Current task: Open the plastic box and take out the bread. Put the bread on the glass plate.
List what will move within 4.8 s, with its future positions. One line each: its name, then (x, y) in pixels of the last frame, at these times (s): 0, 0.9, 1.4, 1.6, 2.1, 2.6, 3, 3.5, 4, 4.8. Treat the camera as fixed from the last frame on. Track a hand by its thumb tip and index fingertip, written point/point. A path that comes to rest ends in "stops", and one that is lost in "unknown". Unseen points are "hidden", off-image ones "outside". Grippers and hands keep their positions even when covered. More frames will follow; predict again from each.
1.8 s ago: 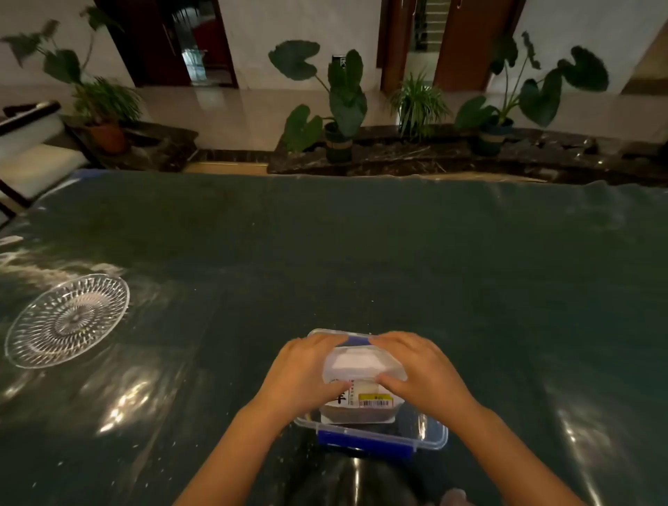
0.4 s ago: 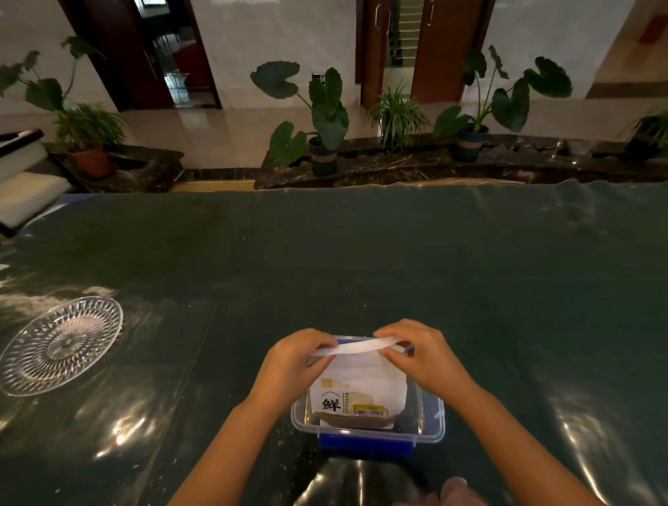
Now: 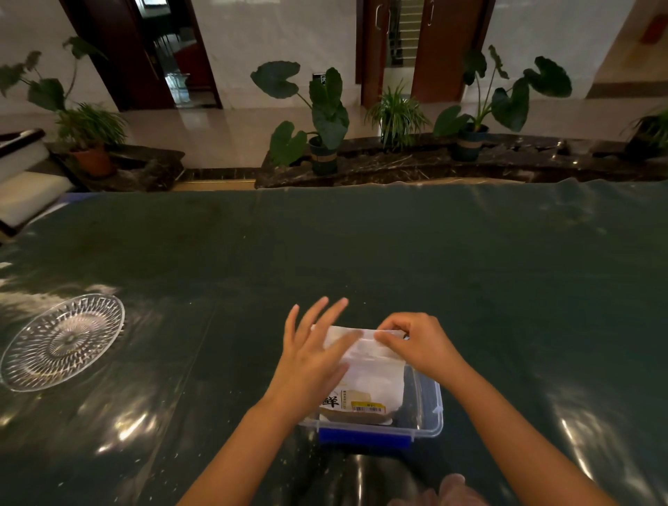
white paper bread bag: (363, 376) (356, 378) (360, 378) (366, 380) (367, 378) (371, 389) (370, 382) (362, 383) (352, 369) (352, 369)
bread slices with torn top: hidden (346, 391) (346, 391) (346, 391) (346, 391) (340, 385) (342, 379) (357, 352) (386, 296) (288, 268)
left hand: (346, 365)/(357, 334) (346, 439)/(359, 417) (352, 346)/(322, 346) (315, 349)/(313, 361) (324, 364)/(325, 375) (326, 368)/(325, 380) (327, 364)/(327, 373) (320, 353)/(326, 346) (358, 329)/(359, 287) (279, 277)/(270, 260)
right hand: (376, 334)/(374, 338) (344, 347)/(342, 346) (366, 407)/(342, 352) (375, 414)/(351, 344) (345, 402)/(330, 386) (358, 392)/(350, 373) (350, 375)/(353, 371) (373, 339)/(366, 340) (378, 281)/(364, 281) (308, 272)/(297, 226)

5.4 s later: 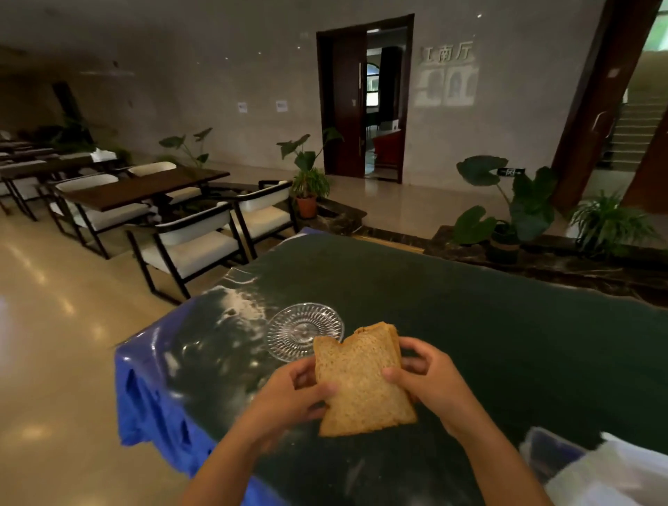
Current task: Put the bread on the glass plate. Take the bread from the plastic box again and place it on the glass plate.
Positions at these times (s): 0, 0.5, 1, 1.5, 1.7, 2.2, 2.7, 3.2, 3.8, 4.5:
bread slices with torn top: (361, 381) (314, 337) (322, 297) (317, 313) (319, 318) (321, 322) (317, 308) stops
left hand: (336, 391)/(338, 363) (293, 334)/(295, 321) (306, 291)/(309, 283) (303, 301)/(307, 295) (305, 305)/(310, 299) (303, 305)/(308, 299) (312, 290)/(317, 285) (355, 361)/(365, 341) (509, 461)/(517, 428) (660, 482)/(628, 466)
right hand: (382, 374)/(389, 344) (330, 337)/(334, 314) (331, 297)/(341, 285) (323, 307)/(332, 302) (325, 309)/(333, 306) (325, 309)/(334, 307) (327, 298)/(340, 295) (382, 370)/(402, 357) outside/(607, 485) outside

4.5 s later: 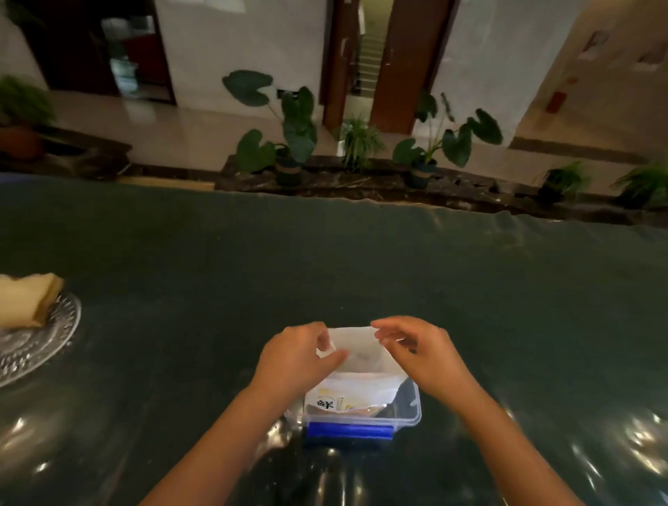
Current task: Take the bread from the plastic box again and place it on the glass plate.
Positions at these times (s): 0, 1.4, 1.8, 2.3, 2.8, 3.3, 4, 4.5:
white paper bread bag: (357, 373) (368, 391) (362, 389) (361, 377) (355, 375) (331, 352) stops
square bread slices: hidden (334, 399) (334, 399) (336, 392) (365, 371) (385, 337) (348, 260) (190, 314)
left hand: (348, 350)/(330, 347) (330, 379)/(332, 382) (323, 376)/(328, 379) (334, 367)/(337, 368) (331, 359)/(334, 358) (368, 355)/(356, 294) (343, 261)/(327, 243) (175, 317)/(159, 295)
right hand: (384, 342)/(367, 327) (327, 410)/(327, 395) (326, 400)/(329, 391) (332, 391)/(337, 389) (366, 361)/(362, 364) (389, 316)/(381, 320) (375, 245)/(363, 219) (223, 285)/(218, 258)

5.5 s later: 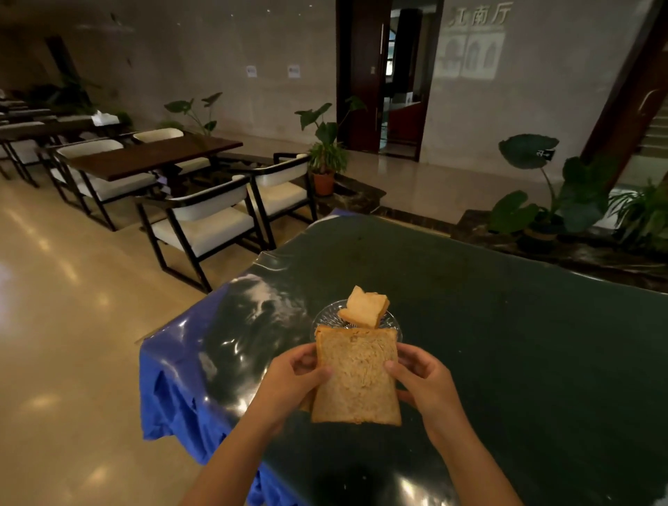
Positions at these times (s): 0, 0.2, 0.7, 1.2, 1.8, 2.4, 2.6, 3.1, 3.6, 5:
square bread slices: (356, 376) (353, 346) (345, 321) (355, 313) (357, 320) (354, 317) (353, 318) (349, 335) (352, 329) (348, 340)
left hand: (330, 371)/(330, 349) (330, 341)/(331, 324) (330, 314)/(334, 302) (344, 304)/(349, 301) (350, 312)/(349, 310) (349, 310)/(355, 297) (347, 307)/(353, 298) (343, 322)/(345, 310) (344, 317)/(343, 307) (336, 329)/(340, 318)
right hand: (385, 366)/(388, 345) (375, 337)/(380, 321) (364, 315)/(371, 307) (370, 309)/(377, 306) (371, 314)/(376, 310) (367, 313)/(374, 307) (366, 312)/(374, 309) (362, 327)/(373, 321) (366, 327)/(378, 325) (362, 340)/(371, 337)

